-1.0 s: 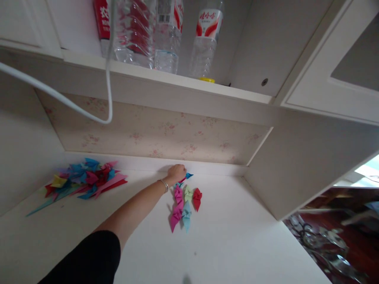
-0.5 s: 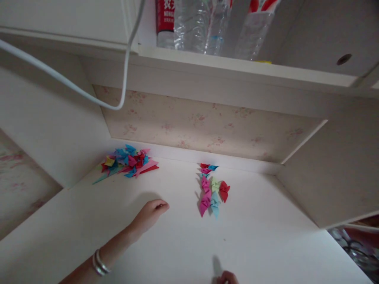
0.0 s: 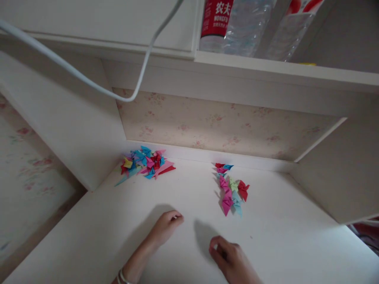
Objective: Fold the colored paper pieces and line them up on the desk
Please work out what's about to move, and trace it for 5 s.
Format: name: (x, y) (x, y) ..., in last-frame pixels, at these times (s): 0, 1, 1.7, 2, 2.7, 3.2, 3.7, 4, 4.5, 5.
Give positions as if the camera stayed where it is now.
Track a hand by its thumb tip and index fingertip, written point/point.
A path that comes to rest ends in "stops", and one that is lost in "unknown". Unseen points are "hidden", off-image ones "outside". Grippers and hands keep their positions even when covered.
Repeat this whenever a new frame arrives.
blue paper crane: (150, 174) (148, 176) (214, 168) (235, 168) (228, 169) stops
right hand: (211, 247)/(211, 253) (145, 183)/(149, 180) (221, 169)/(217, 168) (246, 168)/(240, 168) (236, 170)/(231, 171) (237, 171)/(233, 172) (235, 169)/(230, 164) (233, 168)/(227, 164) stops

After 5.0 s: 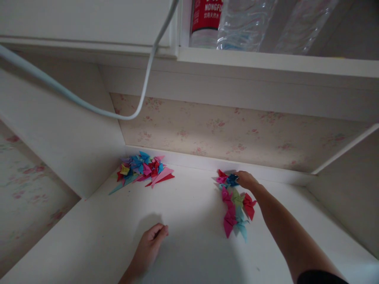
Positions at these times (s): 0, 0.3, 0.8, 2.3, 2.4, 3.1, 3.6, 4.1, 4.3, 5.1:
magenta paper crane: (147, 170) (147, 170) (147, 170) hidden (153, 172) (178, 197) (177, 213) (179, 218) (182, 218) (248, 227)
right hand: (238, 180)/(233, 177) (235, 179)/(234, 178) (244, 175)/(241, 169) outside/(264, 279) outside/(264, 279) outside/(263, 280) outside/(263, 280) outside/(263, 279) outside/(263, 280) outside/(265, 282)

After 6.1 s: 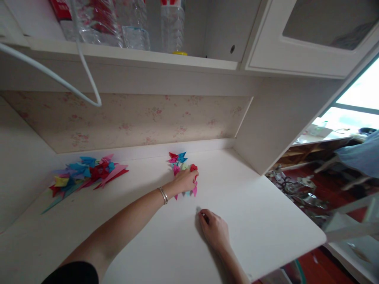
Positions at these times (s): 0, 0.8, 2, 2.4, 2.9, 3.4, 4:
red paper crane: (98, 173) (98, 173) (94, 171) (105, 175) (176, 157) (183, 161) (183, 162)
left hand: (193, 183)/(196, 179) (133, 204)/(127, 213) (122, 217)/(125, 222) (125, 213)/(119, 225) (127, 214)/(120, 226) stops
right hand: (202, 214)/(199, 215) (200, 216)/(199, 216) (97, 179)/(100, 176) (111, 173)/(111, 175) (183, 154)/(180, 155) (188, 158)/(186, 160) (189, 159)/(186, 160)

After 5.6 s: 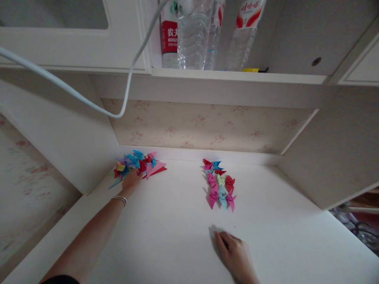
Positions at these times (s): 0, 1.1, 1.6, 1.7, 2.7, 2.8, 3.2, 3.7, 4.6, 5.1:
red paper crane: hidden hidden (185, 178) (195, 175) (226, 164) stops
right hand: (217, 235)/(217, 243) (218, 233)/(219, 243) (218, 233)/(220, 244) (219, 233)/(220, 244) (220, 226)/(220, 236) (220, 226)/(221, 236) (220, 225)/(221, 236) (218, 227)/(219, 238) (161, 187)/(160, 196) unknown

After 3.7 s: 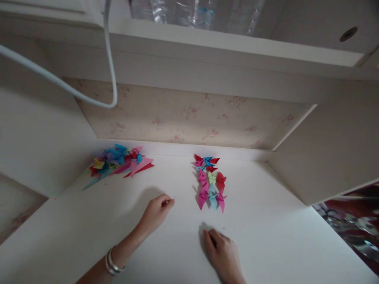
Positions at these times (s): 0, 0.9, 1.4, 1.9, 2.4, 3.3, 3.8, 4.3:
small blue paper crane: (139, 159) (139, 159) (142, 157) (146, 156) (159, 174) (223, 165) (216, 165) (216, 165)
left hand: (174, 200)/(171, 208) (138, 211)/(129, 224) (138, 212)/(128, 226) (140, 212)/(131, 225) (143, 215)/(135, 227) (146, 214)/(136, 227) stops
right hand: (206, 232)/(207, 242) (142, 190)/(142, 200) unknown

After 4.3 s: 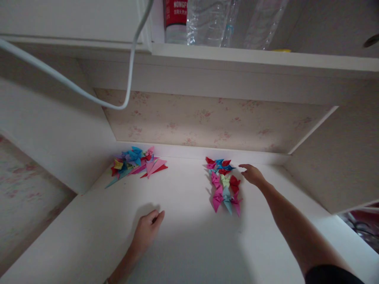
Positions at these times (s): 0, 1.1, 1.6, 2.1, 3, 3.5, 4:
purple paper crane: (129, 163) (129, 163) hidden hidden hidden (149, 164) (206, 173)
left hand: (164, 212)/(156, 225) (167, 220)/(160, 234) (154, 173)/(153, 177) (152, 162)/(150, 162) (147, 162)/(151, 160) (149, 163)/(151, 160) (195, 165)/(196, 167)
right hand: (243, 172)/(239, 167) (247, 233)/(244, 231) (245, 231)/(242, 229) stops

